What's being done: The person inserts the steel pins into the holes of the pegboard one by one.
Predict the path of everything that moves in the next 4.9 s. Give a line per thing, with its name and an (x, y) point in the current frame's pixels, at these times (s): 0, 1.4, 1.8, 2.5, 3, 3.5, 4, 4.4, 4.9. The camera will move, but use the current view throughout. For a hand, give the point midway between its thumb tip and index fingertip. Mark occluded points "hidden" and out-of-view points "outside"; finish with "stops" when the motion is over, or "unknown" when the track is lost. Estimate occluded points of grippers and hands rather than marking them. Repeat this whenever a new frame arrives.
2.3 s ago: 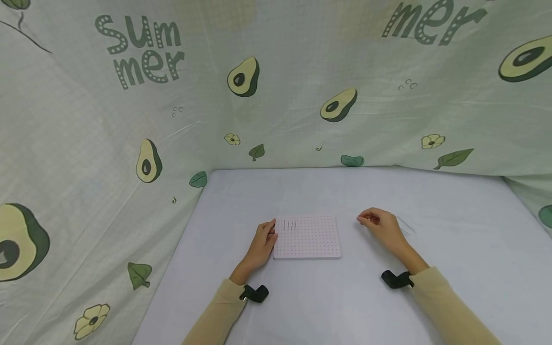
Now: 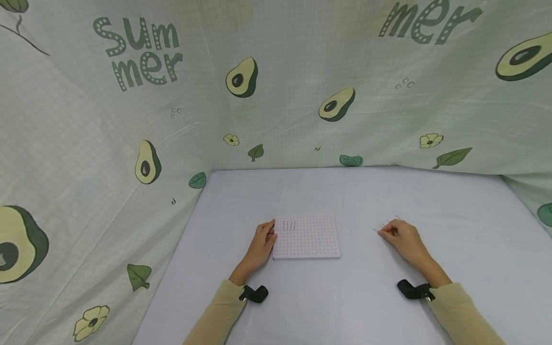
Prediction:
thin steel pin: (380, 233) (378, 220) (373, 217) (352, 219) (330, 218) (314, 219) (304, 223) (300, 225) (299, 225)
right hand: (386, 235) (386, 224) (379, 221) (357, 216) (334, 215) (319, 217) (308, 222) (303, 223) (301, 225)

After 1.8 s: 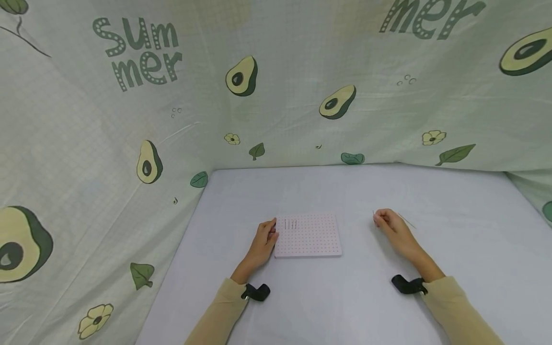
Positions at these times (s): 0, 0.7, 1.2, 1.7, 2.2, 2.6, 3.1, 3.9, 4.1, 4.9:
thin steel pin: (374, 216) (354, 218) (331, 217) (315, 218) (305, 222) (301, 224) stops
right hand: (381, 220) (359, 215) (336, 213) (320, 216) (309, 220) (305, 222) (303, 224) (302, 227) (305, 227) (326, 220)

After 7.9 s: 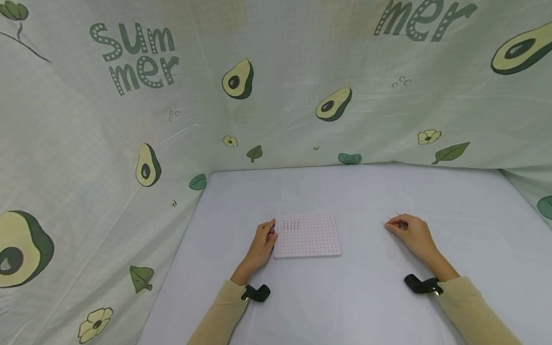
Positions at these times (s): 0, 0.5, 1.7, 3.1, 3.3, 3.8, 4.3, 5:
thin steel pin: (388, 228) (386, 224) (384, 220) (355, 214) (347, 213) (329, 212) (312, 218) (303, 223)
right hand: (393, 227) (393, 227) (394, 223) (362, 211) (355, 209) (335, 208) (318, 214) (307, 221)

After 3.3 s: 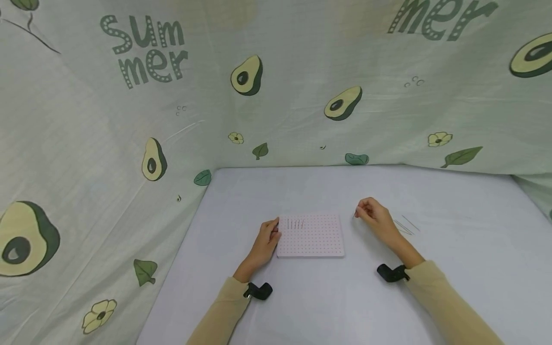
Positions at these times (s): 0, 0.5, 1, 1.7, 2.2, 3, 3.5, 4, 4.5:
thin steel pin: (354, 214) (336, 213) (319, 218) (308, 222) stops
right hand: (362, 210) (342, 209) (324, 214) (313, 220) (310, 222) (310, 222) (307, 224) (308, 225) (318, 220)

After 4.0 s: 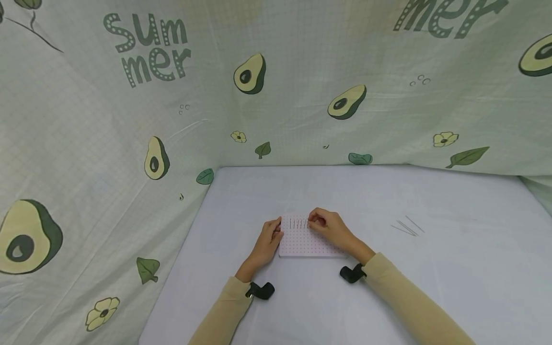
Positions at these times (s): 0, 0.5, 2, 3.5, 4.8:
right hand: (311, 225) (321, 220) (370, 214) (406, 226) (409, 232)

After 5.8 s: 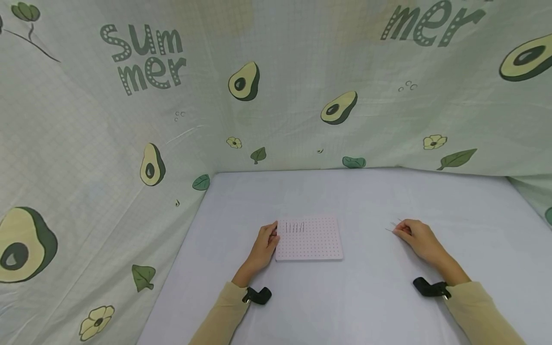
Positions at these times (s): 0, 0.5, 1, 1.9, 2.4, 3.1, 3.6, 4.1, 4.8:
thin steel pin: (393, 231) (395, 224) (397, 217) (386, 224) (370, 221) (343, 220) (320, 224) (309, 226) (306, 226)
right hand: (401, 234) (404, 227) (405, 220) (395, 221) (379, 217) (348, 216) (325, 220) (313, 225) (310, 226)

